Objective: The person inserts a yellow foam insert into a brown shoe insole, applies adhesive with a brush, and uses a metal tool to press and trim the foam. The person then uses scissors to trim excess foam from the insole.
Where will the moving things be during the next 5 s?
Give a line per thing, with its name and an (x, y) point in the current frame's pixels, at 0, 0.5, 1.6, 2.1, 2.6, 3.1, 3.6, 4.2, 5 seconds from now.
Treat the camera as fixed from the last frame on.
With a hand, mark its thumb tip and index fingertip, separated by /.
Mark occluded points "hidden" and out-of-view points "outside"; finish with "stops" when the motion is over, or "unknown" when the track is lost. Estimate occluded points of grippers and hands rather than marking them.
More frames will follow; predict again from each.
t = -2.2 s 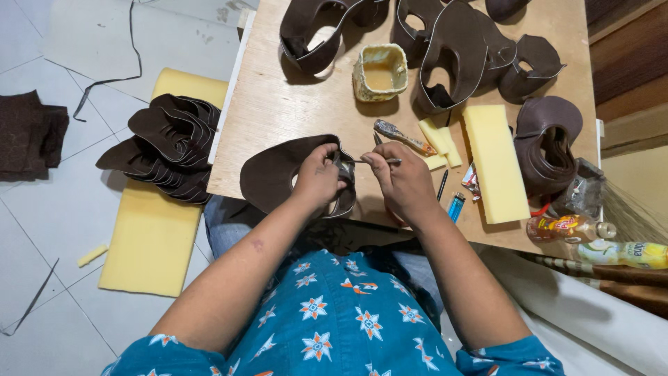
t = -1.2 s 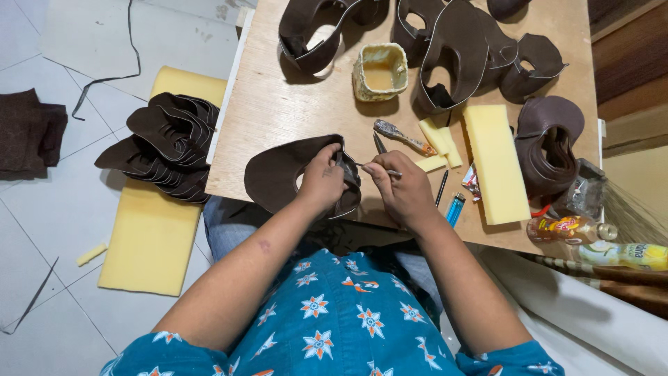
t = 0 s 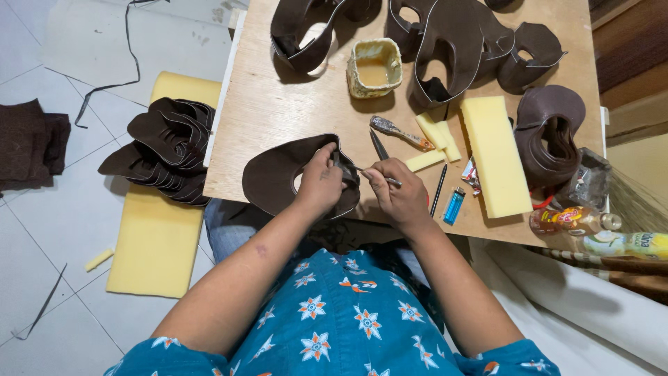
brown leather shoe upper: (288, 173) (315, 202) (322, 223) (321, 225) (323, 219) (313, 220) stops
thin metal tool: (376, 175) (381, 157) (346, 128) (356, 143) (363, 137) (359, 138) (359, 136) (367, 139) (321, 150)
left hand: (337, 167)/(337, 144) (324, 163)/(332, 144) (329, 188)/(325, 166) (330, 187)/(324, 170) (314, 181)/(318, 172) (312, 177)/(317, 169) (311, 174)/(313, 169) (321, 179)/(317, 168) (319, 171)/(318, 166)
right hand: (370, 171)/(371, 173) (379, 152)/(376, 159) (330, 124)/(349, 137) (346, 181)/(340, 165) (345, 182)/(340, 169) (329, 180)/(333, 172) (329, 178)/(332, 171) (340, 151)/(335, 155) (328, 176)/(332, 167)

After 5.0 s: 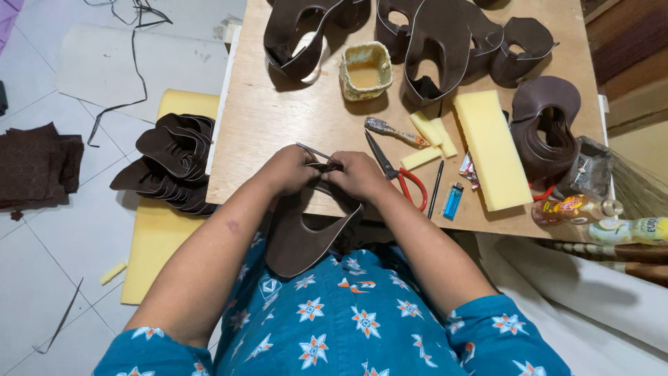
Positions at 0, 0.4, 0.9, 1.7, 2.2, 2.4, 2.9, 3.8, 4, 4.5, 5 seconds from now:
brown leather shoe upper: (311, 217) (303, 195) (339, 107) (335, 133) (327, 126) (332, 131) (350, 140) (337, 109) (322, 118) (330, 123) (347, 97)
thin metal tool: (318, 154) (347, 135) (365, 136) (370, 143) (369, 135) (379, 136) (384, 133) (393, 129) (386, 134) (341, 160) (346, 160)
left hand: (317, 174)/(317, 169) (293, 126)/(306, 136) (325, 150)/(328, 146) (314, 163)/(309, 152) (312, 154)/(309, 149) (321, 160)/(314, 149) (328, 160)/(327, 151) (307, 155)/(305, 146) (312, 160)/(304, 143) (310, 145)/(289, 117) (321, 148)/(302, 120)
right hand: (326, 178)/(331, 169) (343, 161)/(346, 159) (335, 152)/(332, 150) (345, 156)/(341, 172) (349, 148)/(347, 171) (347, 148)/(344, 161) (344, 163)/(346, 158) (364, 146)/(366, 144) (352, 154)/(352, 148) (343, 170)/(345, 171) (351, 162)/(353, 143)

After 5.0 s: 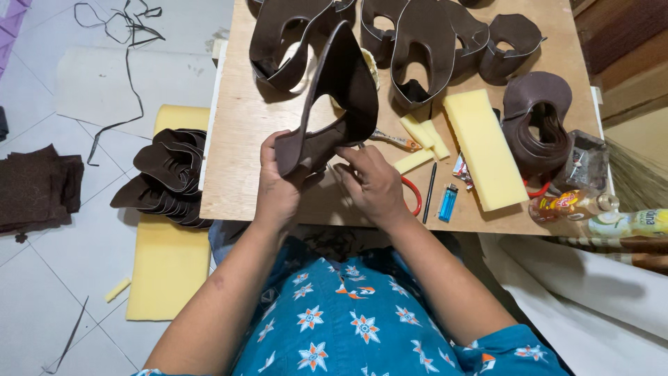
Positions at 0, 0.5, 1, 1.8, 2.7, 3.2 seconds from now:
brown leather shoe upper: (332, 107) (358, 161) (314, 123) (308, 113) (317, 124) (308, 118)
red-handled scissors: (400, 183) (400, 183) (380, 180) (349, 199) (342, 204) (338, 201)
left hand: (309, 159)/(289, 132) (328, 183)/(311, 143) (290, 153)/(270, 126) (288, 139)/(262, 111) (302, 150)/(274, 120) (289, 146)/(265, 121)
right hand: (340, 171)/(341, 152) (339, 171)/(340, 163) (378, 200)/(394, 181) (354, 220)/(346, 217) (343, 220)/(337, 219) (340, 221)/(337, 221)

